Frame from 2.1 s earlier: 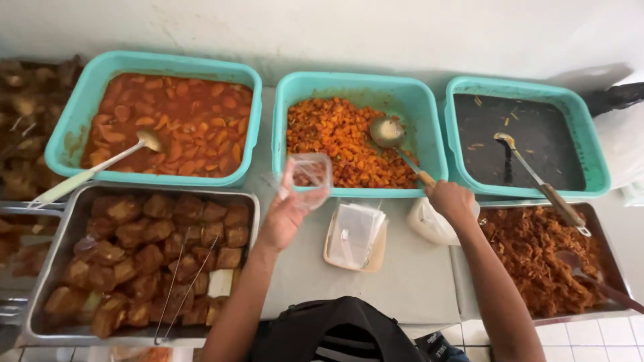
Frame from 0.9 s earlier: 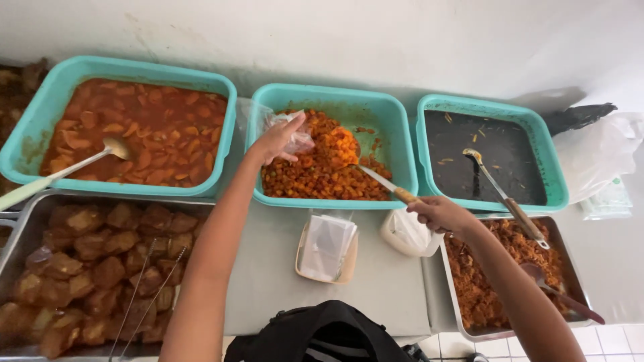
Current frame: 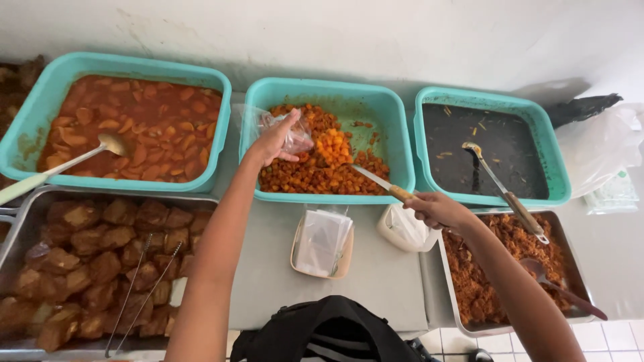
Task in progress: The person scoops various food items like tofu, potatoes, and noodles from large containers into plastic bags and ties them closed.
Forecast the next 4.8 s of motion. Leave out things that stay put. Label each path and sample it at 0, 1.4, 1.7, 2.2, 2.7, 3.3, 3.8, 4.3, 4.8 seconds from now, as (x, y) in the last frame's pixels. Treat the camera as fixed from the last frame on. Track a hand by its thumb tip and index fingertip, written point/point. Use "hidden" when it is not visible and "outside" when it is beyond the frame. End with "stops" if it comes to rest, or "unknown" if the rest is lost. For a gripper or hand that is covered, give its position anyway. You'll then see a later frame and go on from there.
metal ladle with wooden handle: (370, 176) (392, 137) (374, 173) (357, 175) stops
clear plastic bag: (280, 131) (330, 106) (326, 110) (269, 141) (239, 150) (243, 235) (221, 268) (223, 182) (237, 230)
left hand: (299, 105)/(298, 113) (295, 97)/(319, 86) (302, 97)/(318, 97) (236, 110)/(238, 111) (225, 109)/(224, 107) (263, 199)/(266, 191) (264, 211)/(254, 222) (233, 156)/(234, 159) (244, 180)/(249, 174)
right hand: (409, 202)/(406, 206) (422, 190)/(415, 191) (381, 173)/(393, 172) (309, 97)/(316, 91) (239, 149)/(232, 82) (174, 195)/(191, 183) (273, 184)/(263, 181) (281, 160)/(274, 168) (270, 193)/(275, 183)

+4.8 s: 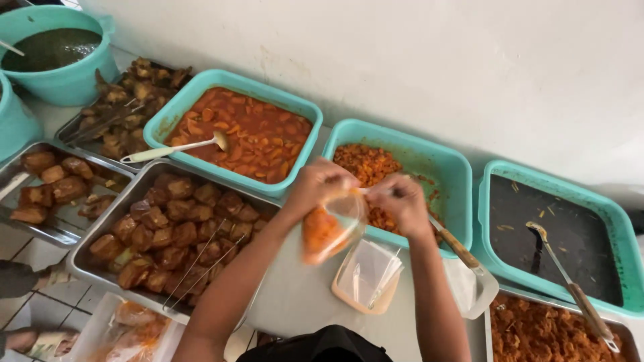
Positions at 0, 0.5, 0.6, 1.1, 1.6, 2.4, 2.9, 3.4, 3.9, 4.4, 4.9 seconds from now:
clear plastic bag: (330, 226) (331, 200) (334, 203) (333, 191) (339, 193) (123, 338) (127, 349) stops
clear plastic bag: hidden hidden hidden hidden hidden hidden hidden (400, 259) (430, 303) (379, 293) (308, 236)
left hand: (351, 185)/(354, 181) (337, 166)/(336, 161) (334, 169)/(337, 163) (333, 168)/(333, 176) (329, 181)/(331, 182) (110, 334)/(75, 335) (325, 248)/(329, 238) (390, 254)/(382, 247) (364, 240)/(370, 238) (315, 266)/(322, 273) (301, 268)/(295, 274)
right hand: (366, 202)/(373, 194) (338, 171)/(345, 158) (338, 174)/(350, 162) (340, 176)/(337, 165) (332, 162)/(329, 174) (304, 240)/(294, 240) (387, 253)/(402, 241) (419, 243)/(417, 242) (456, 280)/(455, 276) (419, 281)/(415, 278) (283, 293)/(303, 272)

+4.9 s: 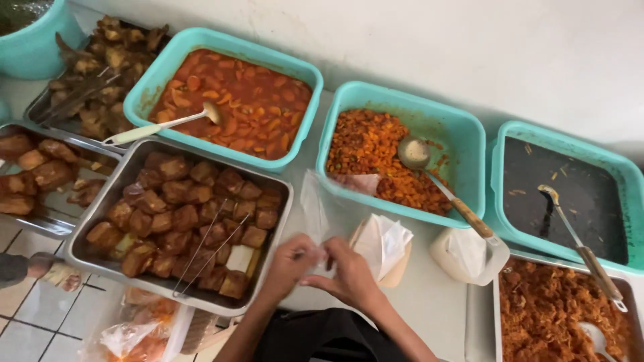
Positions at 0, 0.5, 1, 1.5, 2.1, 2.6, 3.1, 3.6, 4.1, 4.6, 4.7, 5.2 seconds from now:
metal ladle with wooden handle: (445, 191) (445, 191) (445, 191) (445, 191) (445, 191) (470, 181) (441, 185) (461, 175) (483, 171) (509, 172) (515, 173) (498, 172)
clear plastic bag: (324, 221) (319, 240) (353, 243) (381, 224) (369, 232) (357, 213) (348, 192) (358, 145) (390, 135) (426, 137) stops
left hand: (318, 255)/(313, 261) (305, 244)/(292, 254) (322, 232)/(327, 234) (375, 229)/(380, 238) (379, 230)/(392, 234) (330, 209)/(346, 189) (321, 190)/(337, 170) (361, 116)/(365, 122) (412, 100)/(403, 107) (422, 113)/(420, 113) (421, 106)/(423, 99) (403, 117)/(428, 121)
right hand: (304, 283)/(322, 259) (336, 231)/(344, 230) (392, 233)/(392, 228) (407, 211)/(407, 202) (375, 248)/(374, 239) (492, 207)/(501, 205) (462, 216)/(472, 219) (498, 209)/(495, 217) (518, 214)/(513, 209) (522, 232)/(539, 225) (526, 235)/(542, 228) (494, 223)/(501, 224)

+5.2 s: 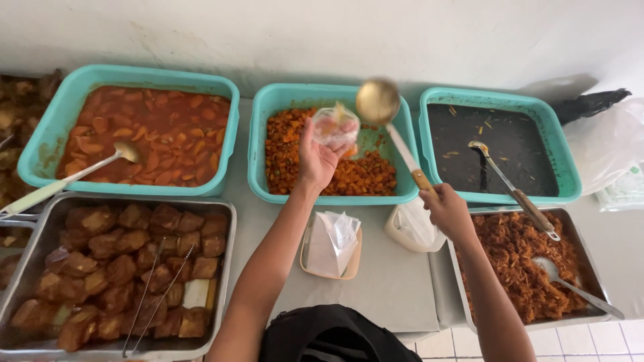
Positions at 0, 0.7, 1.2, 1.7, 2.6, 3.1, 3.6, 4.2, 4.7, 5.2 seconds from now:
metal ladle with wooden handle: (402, 150) (377, 169) stops
clear plastic bag: (335, 131) (302, 189) (282, 197) (274, 230) (374, 150) (276, 178) (280, 202) (281, 195) outside outside
left hand: (303, 116)/(330, 113) (262, 158)/(274, 155) (287, 173)/(261, 112) (310, 183)/(307, 184) (293, 154)/(301, 147) (268, 170)/(269, 162) (280, 178)/(276, 177) (270, 188)/(269, 187) outside outside
right hand: (420, 195)/(428, 195) (341, 152)/(343, 138) (289, 160)/(285, 149) (285, 212)/(220, 211) (299, 151)/(289, 128) (270, 174)/(276, 155) (280, 170)/(290, 152) (275, 164)/(275, 169) (260, 276)/(256, 281) (344, 220)/(347, 220)

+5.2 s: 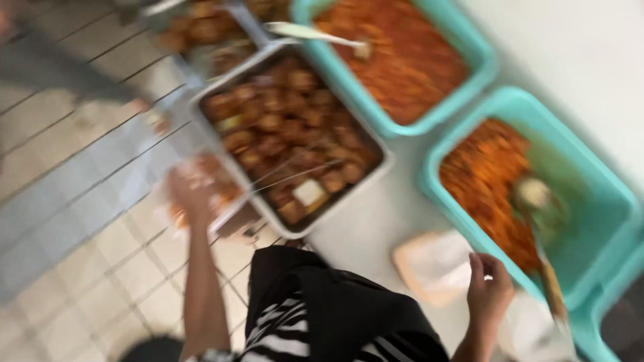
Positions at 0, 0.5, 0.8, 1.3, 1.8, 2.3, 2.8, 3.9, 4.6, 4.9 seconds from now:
clear plastic bag: hidden hidden hidden (458, 269) (538, 284) (499, 270) (492, 287) (362, 231) (392, 233) (444, 272)
left hand: (199, 184)/(185, 168) (443, 255)/(470, 246) (448, 266)/(458, 259) (452, 273)/(455, 264) (451, 263)/(450, 259) (505, 293)/(537, 241) (459, 291)/(461, 281) (346, 200)/(338, 203) (363, 234)/(367, 232) (424, 249)/(434, 242)
right hand: (474, 258)/(475, 259) (450, 258)/(457, 264) (462, 272)/(463, 272) (459, 277)/(468, 275) (615, 317)/(602, 305) (526, 265)/(525, 256) (539, 289)/(534, 280) (395, 242)/(404, 244) (428, 246)/(437, 240) (474, 308)/(495, 297)

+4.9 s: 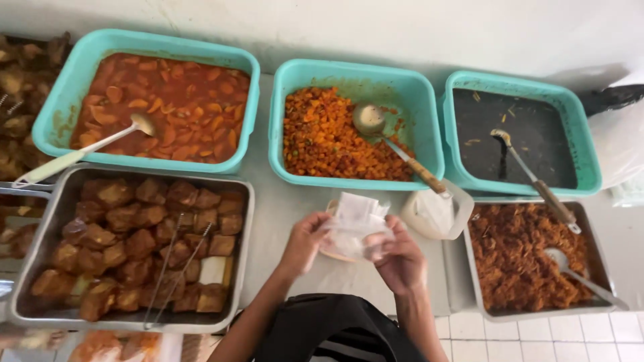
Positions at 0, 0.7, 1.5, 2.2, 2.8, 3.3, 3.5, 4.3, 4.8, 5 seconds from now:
metal ladle with wooden handle: (399, 152) (399, 152) (402, 144) (362, 159) (395, 146) (411, 129) (409, 128) (430, 131) (398, 157) (398, 157)
clear plastic bag: (352, 237) (388, 225) (284, 188) (264, 188) (294, 143) (331, 115) (338, 118) (352, 110) (306, 197) (292, 214)
left hand: (329, 232)/(331, 221) (382, 227)/(389, 221) (263, 210)/(273, 177) (263, 203)/(250, 175) (280, 139)/(282, 124) (317, 94)/(340, 88) (328, 91)/(332, 94) (308, 112)/(338, 92) (277, 203)/(298, 191) (284, 218)/(284, 222)
right hand: (388, 245)/(393, 226) (397, 244)/(391, 236) (425, 160)/(436, 175) (387, 172)/(391, 184) (436, 167)/(441, 176) (463, 162)/(461, 170) (459, 178)/(466, 162) (452, 178)/(457, 176) (331, 171)/(323, 185) (313, 197)/(314, 187)

